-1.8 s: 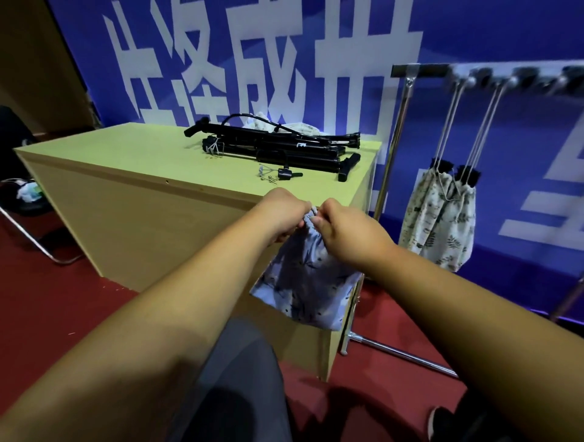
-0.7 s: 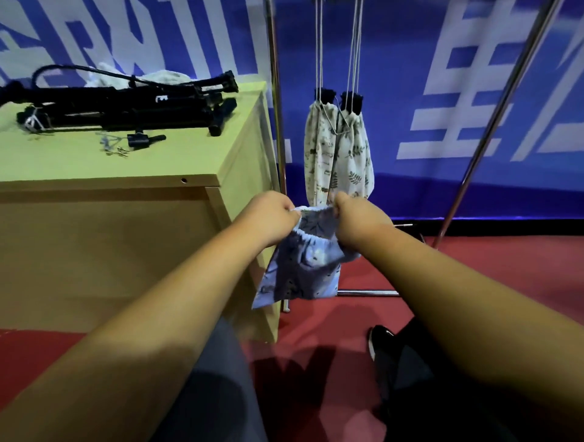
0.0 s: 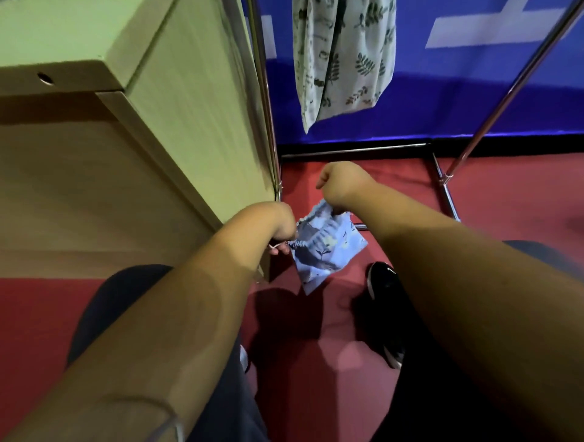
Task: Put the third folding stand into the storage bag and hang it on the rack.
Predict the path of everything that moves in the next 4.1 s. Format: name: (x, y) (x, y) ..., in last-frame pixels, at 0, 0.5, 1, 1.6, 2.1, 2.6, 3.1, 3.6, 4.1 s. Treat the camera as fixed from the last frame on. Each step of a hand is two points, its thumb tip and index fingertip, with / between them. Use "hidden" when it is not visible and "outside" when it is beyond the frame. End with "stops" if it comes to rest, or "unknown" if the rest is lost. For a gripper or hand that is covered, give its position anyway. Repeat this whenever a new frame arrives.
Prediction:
light blue floral drawstring bag: (325, 244) (300, 255) (300, 255) (300, 255) (300, 255) (300, 255) hidden hidden hidden
left hand: (293, 233)/(285, 245) (281, 226)/(272, 239) (264, 179)/(263, 189) outside outside outside outside outside unknown
right hand: (331, 189)/(323, 189) (320, 195)/(306, 200) (282, 132)/(267, 140) outside outside outside outside outside outside

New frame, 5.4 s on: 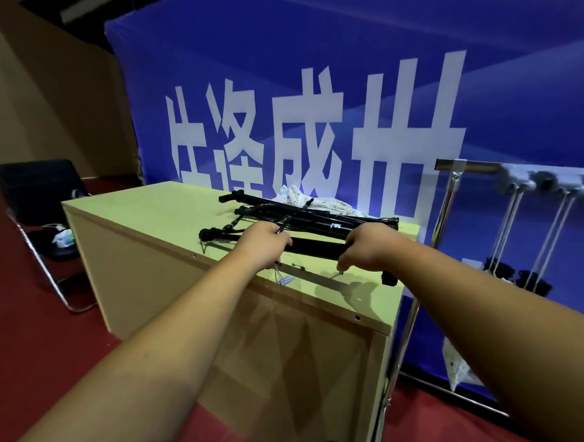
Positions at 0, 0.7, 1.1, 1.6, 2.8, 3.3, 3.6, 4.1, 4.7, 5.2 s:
black folding stand (pump-like tube with T-handle and hose): (303, 246) (288, 231) (284, 222) (321, 190) (484, 340) (464, 353) (461, 356) (462, 370) (482, 380) (489, 382)
left hand: (285, 234)/(291, 244) (273, 241)/(271, 251) (276, 237)/(277, 240) (329, 217)/(334, 198) (473, 319)/(470, 336) (426, 329)/(436, 340) (429, 327)/(432, 342) (439, 353)/(439, 373) (469, 399)/(461, 414) (442, 353)/(421, 324)
right hand: (336, 266)/(347, 260) (321, 263)/(331, 265) (315, 256)/(325, 256) (346, 255)/(347, 239) (484, 382)/(483, 378) (458, 380)/(457, 373) (453, 373)/(453, 375) (457, 389)/(457, 390) (475, 357)/(466, 367) (470, 374)/(471, 373)

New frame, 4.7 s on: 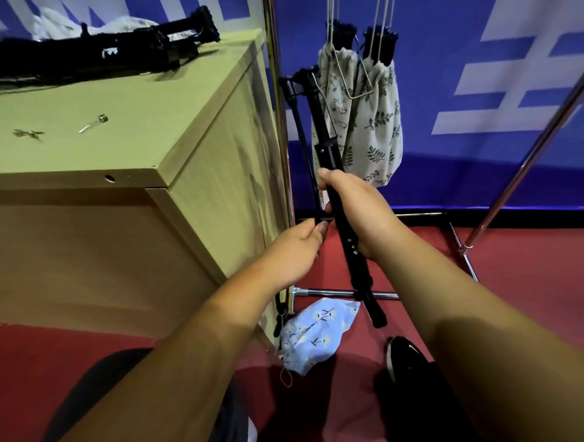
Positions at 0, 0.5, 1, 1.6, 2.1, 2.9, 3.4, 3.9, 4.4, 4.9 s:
black folding stand (pump-like tube with T-handle and hose): (338, 196) (345, 195) (352, 224) (350, 232) (341, 197) (341, 185) (334, 185) (342, 184) (362, 179) (350, 205)
left hand: (327, 221)/(324, 239) (291, 185)/(267, 160) (303, 174)/(287, 165) (320, 193)/(309, 175) (341, 233)/(330, 218) (315, 266)/(318, 247) (316, 279)/(315, 257) (326, 290)/(330, 256) (338, 279)/(331, 258) (341, 285)/(343, 268)
right hand: (321, 173)/(317, 189) (322, 195)/(326, 193) (330, 240)/(340, 227) (318, 229)/(322, 217) (327, 166)/(325, 174) (322, 166)/(326, 170) (310, 181)/(316, 172) (323, 187)/(326, 176) (339, 181)/(344, 174) (334, 196)/(340, 206)

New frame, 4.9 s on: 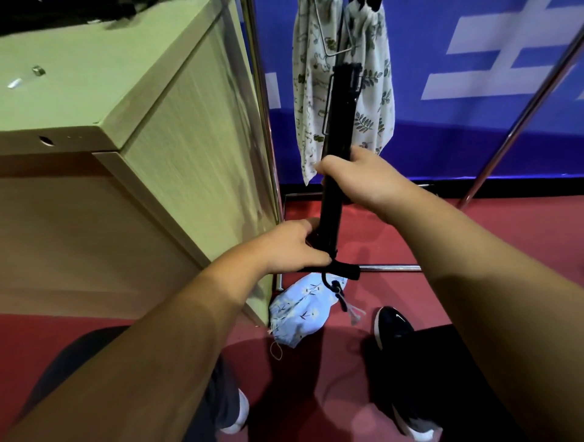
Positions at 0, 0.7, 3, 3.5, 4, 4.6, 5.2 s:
light blue floral drawstring bag: (303, 309) (303, 309) (303, 309) (303, 309) (304, 298) (314, 318) (293, 340)
black folding stand (pump-like tube with T-handle and hose): (336, 173) (376, 191) (394, 304) (389, 316) (383, 318) (422, 289) (428, 254)
left hand: (328, 258)/(329, 241) (322, 258)/(315, 242) (303, 319)/(302, 318) (289, 370)/(298, 352) (290, 353)/(302, 339) (308, 273)/(308, 264) (302, 245)/(291, 248)
right hand: (318, 163)/(325, 174) (336, 211)/(318, 198) (352, 313)/(360, 316) (352, 321)/(354, 327) (343, 324)/(347, 320) (372, 297)/(380, 295) (372, 240)/(395, 229)

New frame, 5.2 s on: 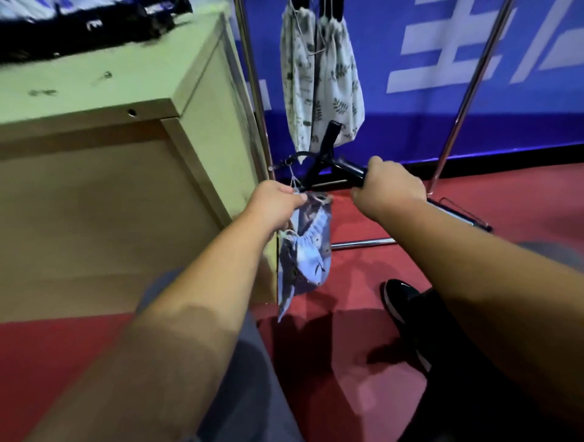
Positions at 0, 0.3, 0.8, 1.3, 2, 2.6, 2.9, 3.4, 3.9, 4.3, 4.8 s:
light blue floral drawstring bag: (305, 248) (311, 242) (326, 206) (342, 205) (346, 204) (351, 201) (346, 202) (352, 205) (352, 212) (353, 204) (305, 222)
black folding stand (pump-like tube with T-handle and hose): (397, 190) (368, 193) (373, 192) (380, 184) (385, 187) (386, 186) (384, 185) (383, 186) (384, 187) (386, 184) (385, 203)
left hand: (303, 197)/(295, 199) (309, 199)/(303, 197) (325, 180)/(319, 172) (296, 187)/(310, 187) (311, 181)/(320, 171) (303, 192)/(307, 189) (301, 175)/(309, 174) (331, 202)/(318, 193) (335, 206)/(323, 186) (327, 182)/(322, 190) (311, 183)/(306, 192)
right hand: (356, 185)/(371, 176) (338, 185)/(348, 184) (348, 184)/(357, 182) (353, 173)/(364, 171) (364, 176)/(367, 174) (366, 175)/(369, 173) (364, 176)/(367, 172) (363, 175)/(368, 173) (364, 178)/(368, 175) (365, 174)/(370, 172) (363, 197)/(361, 190)

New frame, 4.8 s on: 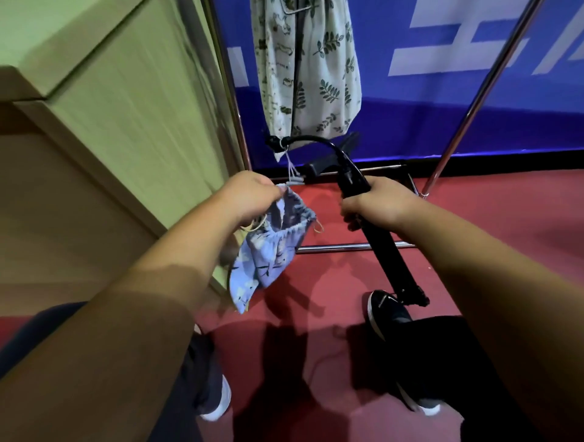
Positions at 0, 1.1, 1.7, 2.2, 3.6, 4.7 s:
light blue floral drawstring bag: (271, 244) (260, 239) (272, 247) (288, 266) (289, 248) (298, 251)
black folding stand (pump-like tube with T-handle and hose): (374, 223) (369, 232) (360, 235) (356, 247) (323, 198) (313, 195)
left hand: (284, 190)/(277, 201) (276, 184)/(264, 202) (285, 183)/(274, 203) (309, 204)/(299, 215) (318, 230)/(313, 200) (305, 218)/(311, 173)
right hand: (347, 213)/(345, 205) (344, 244)/(336, 238) (327, 248)/(329, 243) (329, 262)/(342, 264) (315, 207)/(322, 211) (322, 225)/(323, 231)

